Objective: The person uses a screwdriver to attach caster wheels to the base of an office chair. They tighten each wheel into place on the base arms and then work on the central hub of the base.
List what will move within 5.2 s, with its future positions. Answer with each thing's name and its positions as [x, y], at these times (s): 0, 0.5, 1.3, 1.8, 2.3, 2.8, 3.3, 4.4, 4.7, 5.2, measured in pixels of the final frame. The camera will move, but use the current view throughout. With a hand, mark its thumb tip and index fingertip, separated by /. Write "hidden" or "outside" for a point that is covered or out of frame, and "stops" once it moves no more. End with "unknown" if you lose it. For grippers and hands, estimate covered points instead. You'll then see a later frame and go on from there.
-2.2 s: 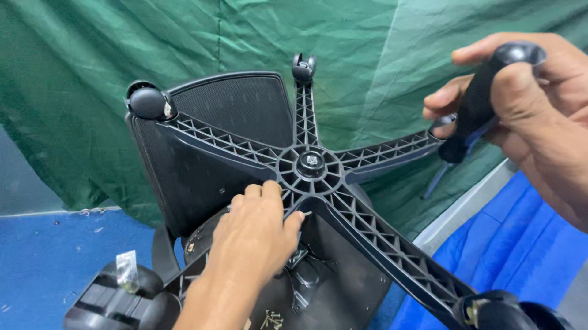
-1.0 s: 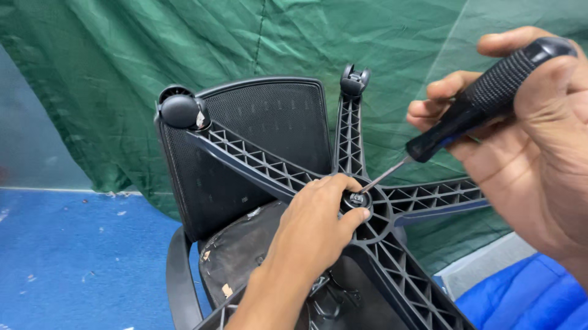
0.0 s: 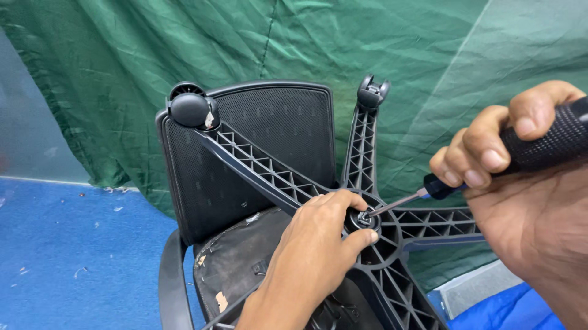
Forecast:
black-handled screwdriver: [487, 165] [473, 152] [478, 159] [474, 164] [500, 181] [500, 201] [491, 223] [482, 217] [471, 208] [472, 216]
left hand: [373, 236]/[360, 205] [381, 226]/[365, 205] [377, 222]/[364, 220] [379, 224]/[362, 223] [376, 235]/[363, 206] [376, 236]/[364, 213] [378, 240]/[363, 214] [402, 264]/[421, 197] [447, 239]/[438, 168] [430, 242]/[427, 212]
right hand: [580, 102]/[537, 159] outside/[497, 136] outside/[488, 138] [587, 110]/[480, 160] outside/[537, 174] outside/[524, 196] [586, 223]/[488, 208] [566, 199]/[491, 218] [544, 177]/[499, 163] [525, 213]/[479, 191]

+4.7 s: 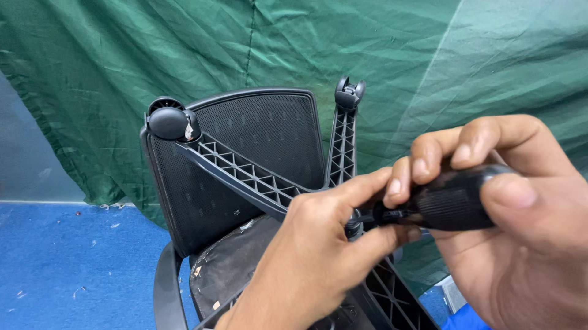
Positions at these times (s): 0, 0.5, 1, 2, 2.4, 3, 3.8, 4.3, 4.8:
black-handled screwdriver: [436, 204] [437, 211] [446, 255] [428, 233] [447, 274] [422, 308] [441, 278] [440, 275] [421, 240]
left hand: [415, 235]/[405, 165] [402, 239]/[399, 209] [387, 258]/[386, 231] [389, 253]/[382, 219] [379, 258]/[386, 217] [363, 257]/[380, 213] [381, 253]/[380, 211] stops
right hand: [501, 169]/[463, 157] [477, 207]/[439, 187] [439, 261]/[425, 245] [442, 248]/[410, 218] [472, 301]/[415, 301] [384, 328]/[396, 313] [401, 310]/[407, 289] [437, 300]/[401, 277] [435, 270]/[399, 225]

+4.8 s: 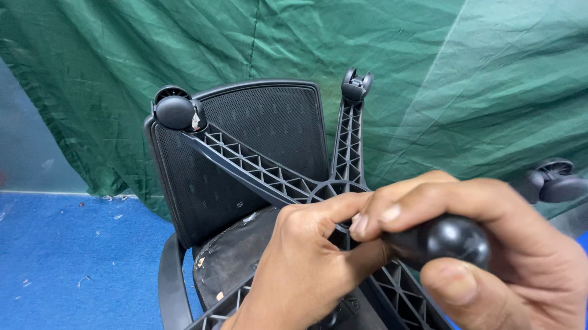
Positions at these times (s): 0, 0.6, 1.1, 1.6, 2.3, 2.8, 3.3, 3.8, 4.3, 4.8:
black-handled screwdriver: [427, 238] [414, 228] [417, 215] [440, 190] [441, 115] [448, 119] [448, 119] [444, 136] [449, 142] [453, 140]
left hand: [386, 249]/[387, 209] [394, 245]/[383, 212] [399, 243]/[384, 208] [428, 232]/[407, 199] [408, 154]/[418, 162] [413, 161]/[420, 162] [407, 161]/[414, 161] [405, 179]/[413, 160] [398, 184]/[409, 161] [391, 183]/[399, 155]
right hand: [445, 270]/[405, 223] [468, 213]/[405, 206] [474, 219]/[433, 187] [504, 152]/[461, 162] [516, 19]/[452, 65] [523, 28]/[459, 72] [526, 38]/[455, 79] [530, 59]/[468, 82] [559, 86]/[468, 110] [566, 83]/[465, 109]

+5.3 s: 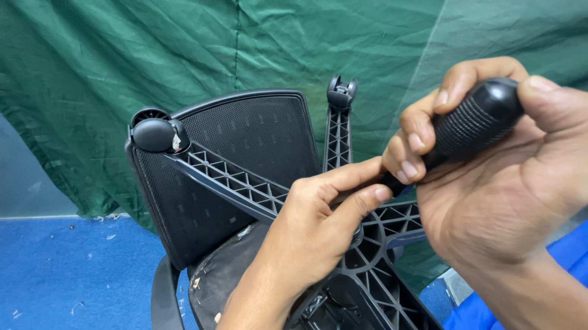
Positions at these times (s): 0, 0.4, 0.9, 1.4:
left hand: [385, 193]/[399, 160] [385, 194]/[397, 164] [386, 199]/[394, 167] [385, 207]/[390, 171]
right hand: [548, 95]/[462, 127] [555, 98]/[468, 129] [519, 82]/[459, 129] [560, 88]/[448, 137]

